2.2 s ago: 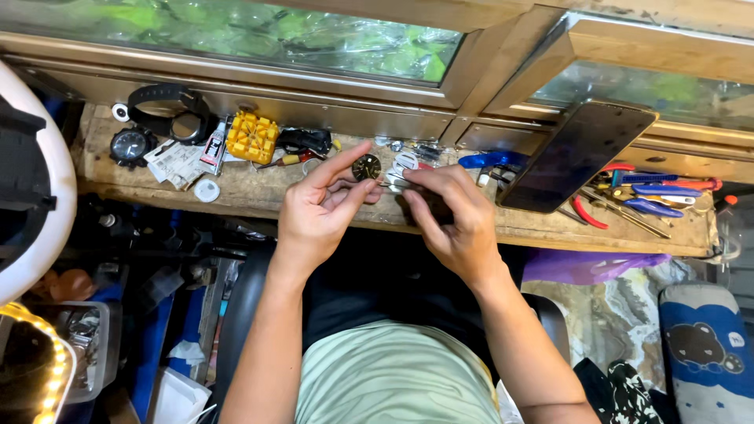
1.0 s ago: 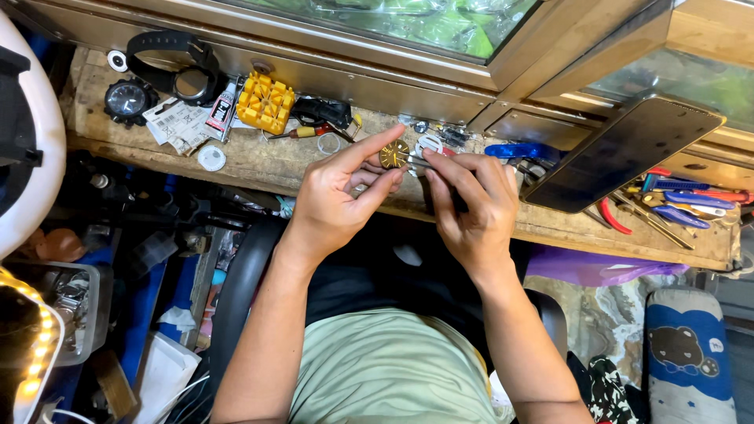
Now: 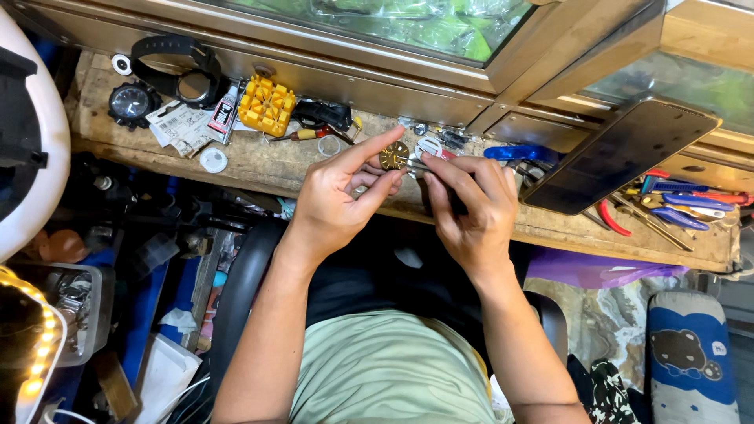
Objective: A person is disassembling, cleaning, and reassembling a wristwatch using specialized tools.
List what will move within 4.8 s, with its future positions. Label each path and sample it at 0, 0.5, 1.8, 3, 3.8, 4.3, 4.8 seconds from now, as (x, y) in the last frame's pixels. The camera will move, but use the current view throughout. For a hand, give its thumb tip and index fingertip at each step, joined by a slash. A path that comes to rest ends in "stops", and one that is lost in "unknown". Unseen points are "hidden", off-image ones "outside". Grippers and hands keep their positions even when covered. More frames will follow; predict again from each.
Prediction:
tweezers: (419, 166) (419, 166) (418, 166) (439, 160) (420, 173) (420, 172) (443, 162)
left hand: (395, 176)/(397, 135) (395, 175)/(397, 134) (397, 174)/(399, 132) (404, 165)/(384, 139) (402, 168)/(387, 153) (401, 168)/(388, 152) (403, 167)/(391, 141)
right hand: (427, 173)/(423, 158) (428, 173)/(423, 158) (428, 171)/(426, 158) (444, 171)/(440, 149) (430, 179)/(418, 169) (431, 181)/(420, 171) (449, 174)/(444, 154)

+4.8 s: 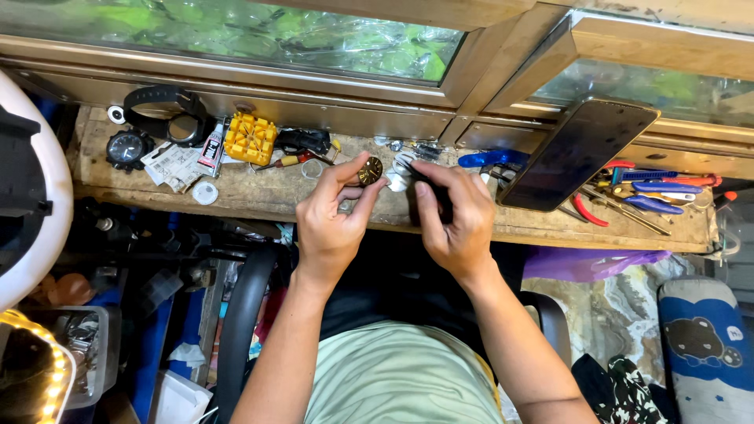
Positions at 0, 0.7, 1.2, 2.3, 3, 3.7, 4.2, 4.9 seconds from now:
black and gold watch dial with movement: (370, 171) (396, 201) (409, 195) (414, 180) (419, 181) (420, 180) (426, 179) hidden
tweezers: (412, 173) (448, 192) (454, 190) (440, 188) (441, 192) (444, 190) (469, 189) (402, 204)
black watch case with tan strap: (304, 140) (304, 140) (304, 140) (309, 149) (330, 119) (284, 132) (331, 222) (376, 234)
left hand: (378, 181)/(364, 159) (408, 212)/(406, 178) (408, 209)/(412, 176) (317, 162)/(311, 144) (313, 97)/(306, 82) (204, 93)/(188, 92) (296, 231)/(297, 196) (343, 240)/(359, 203)
right hand: (419, 183)/(412, 165) (417, 190)/(414, 181) (427, 187)/(423, 187) (424, 189)/(427, 185) (425, 189)/(430, 186) (431, 188)/(437, 192) (444, 186)/(451, 187) (412, 221)/(415, 215)

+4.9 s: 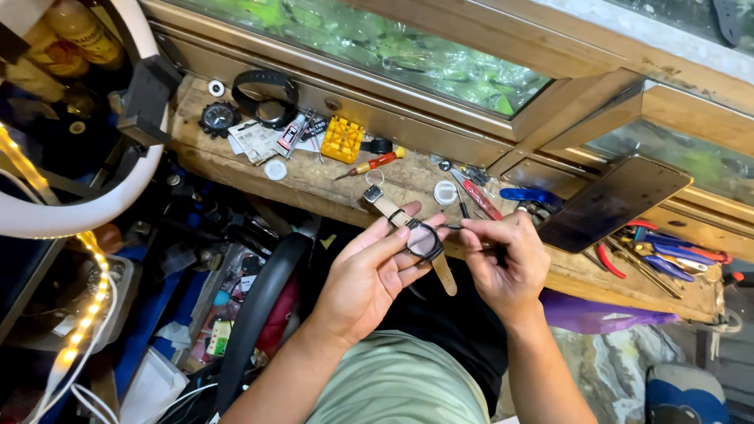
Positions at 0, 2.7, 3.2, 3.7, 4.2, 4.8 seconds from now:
black watch case with tan strap: (422, 240) (415, 217) (430, 235) (449, 256) (460, 268) (465, 274)
white tissue: hidden outside (606, 255) (572, 286) (454, 275) (455, 280)
left hand: (405, 234)/(420, 207) (391, 229)/(410, 193) (409, 247)/(427, 209) (426, 267)/(442, 222) (446, 281)/(459, 241) (449, 281)/(464, 246)
right hand: (470, 229)/(473, 225) outside (627, 263)/(607, 218) (594, 314)/(582, 280) (464, 310)/(459, 281) (459, 305)/(460, 284)

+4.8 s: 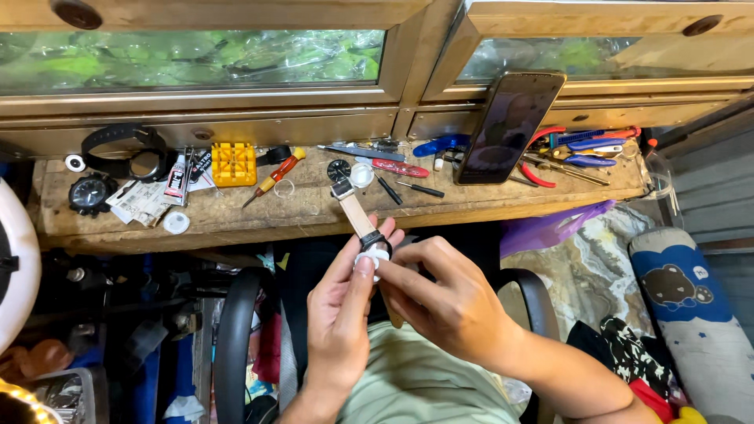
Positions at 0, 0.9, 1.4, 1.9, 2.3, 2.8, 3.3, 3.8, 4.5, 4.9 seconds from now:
black watch case with tan strap: (376, 251) (375, 247) (379, 253) (376, 249) (371, 251) (374, 251) (372, 252) (370, 252) (368, 260) (351, 251)
white tissue: (373, 259) (374, 257) (423, 248) (411, 253) (390, 244) (396, 249) (396, 251) (397, 246) (405, 259) (389, 245)
left hand: (368, 263)/(378, 221) (361, 260)/(376, 221) (358, 255)/(379, 223) (359, 255)/(369, 220) (349, 248)/(361, 208) (350, 253)/(362, 211) (348, 256)/(358, 212) (347, 256)/(353, 210) (335, 253)/(398, 234) (325, 253)/(375, 225)
right hand: (386, 281)/(378, 261) (386, 271)/(378, 256) (429, 256)/(421, 247) (419, 247)/(393, 238) (394, 255)/(367, 245) (398, 255)/(375, 250) (396, 256)/(387, 270) (393, 254)/(398, 271) (392, 261)/(394, 262) (410, 268)/(398, 240)

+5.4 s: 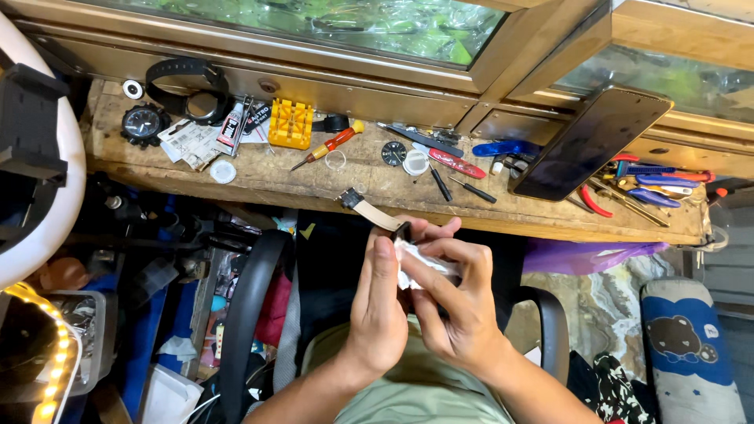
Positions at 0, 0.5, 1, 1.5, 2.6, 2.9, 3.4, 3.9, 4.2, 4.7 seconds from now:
black and gold watch dial with movement: (394, 153) (394, 153) (391, 153) (394, 133) (364, 223) (365, 222) (376, 224) (385, 224) (382, 225) (383, 231)
black watch case with tan strap: (406, 245) (378, 231) (329, 210) (331, 206) (367, 222) (365, 222) (372, 225) (384, 224) (380, 225) (383, 232)
white tissue: (422, 265) (466, 219) (445, 196) (427, 176) (419, 239) (419, 249) (429, 247) (428, 243) (428, 243) (438, 259)
left hand: (383, 243)/(426, 228) (348, 226)/(398, 207) (293, 211)/(341, 169) (299, 205)/(345, 169) (335, 219)/(385, 181) (333, 220)/(382, 178) (356, 241)/(382, 183) (380, 253)/(378, 184) (374, 254)/(373, 185) (363, 266)/(375, 187)
right hand: (425, 277)/(404, 250) (489, 202)/(468, 186) (387, 168)/(393, 139) (405, 132)/(399, 128) (374, 218)/(363, 211) (375, 239)/(370, 211) (383, 246)/(387, 216) (387, 247)/(396, 217) (384, 247)/(395, 213) (388, 255)/(402, 229)

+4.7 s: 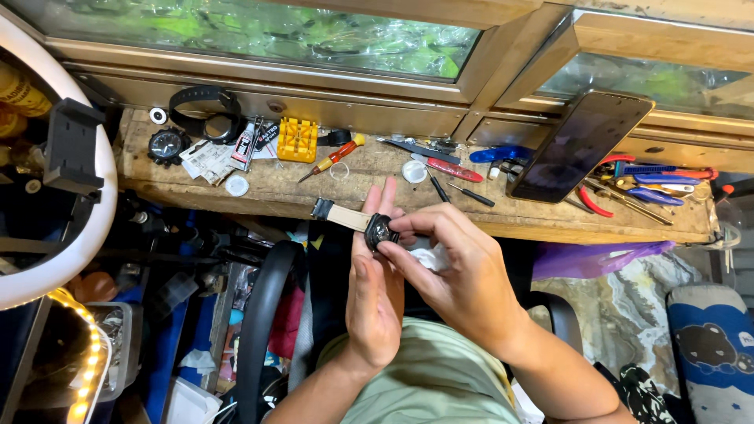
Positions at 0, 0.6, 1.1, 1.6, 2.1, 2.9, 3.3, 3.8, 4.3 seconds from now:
black and gold watch dial with movement: (381, 232) (386, 232) (393, 233) (401, 234) (414, 235) (438, 291) (428, 284) (306, 213) (337, 225)
black watch case with tan strap: (379, 232) (385, 232) (391, 233) (399, 234) (412, 235) (438, 291) (425, 286) (306, 213) (337, 225)
white tissue: (431, 256) (428, 248) (428, 247) (437, 257) (457, 253) (484, 303) (478, 282) hidden hidden
left hand: (359, 262)/(373, 192) (372, 260)/(379, 193) (383, 263)/(383, 194) (402, 257)/(391, 198) (401, 249)/(411, 197) (390, 245)/(377, 259) (431, 293)/(429, 292) (303, 215)/(304, 205) (331, 227)/(327, 219)
right hand: (385, 254)/(397, 229) (387, 250)/(400, 218) (396, 250)/(406, 228) (406, 251)/(408, 230) (421, 246)/(427, 232) (455, 295)/(441, 275) (446, 297)/(432, 269) (426, 195)/(418, 181) (422, 187)/(423, 186)

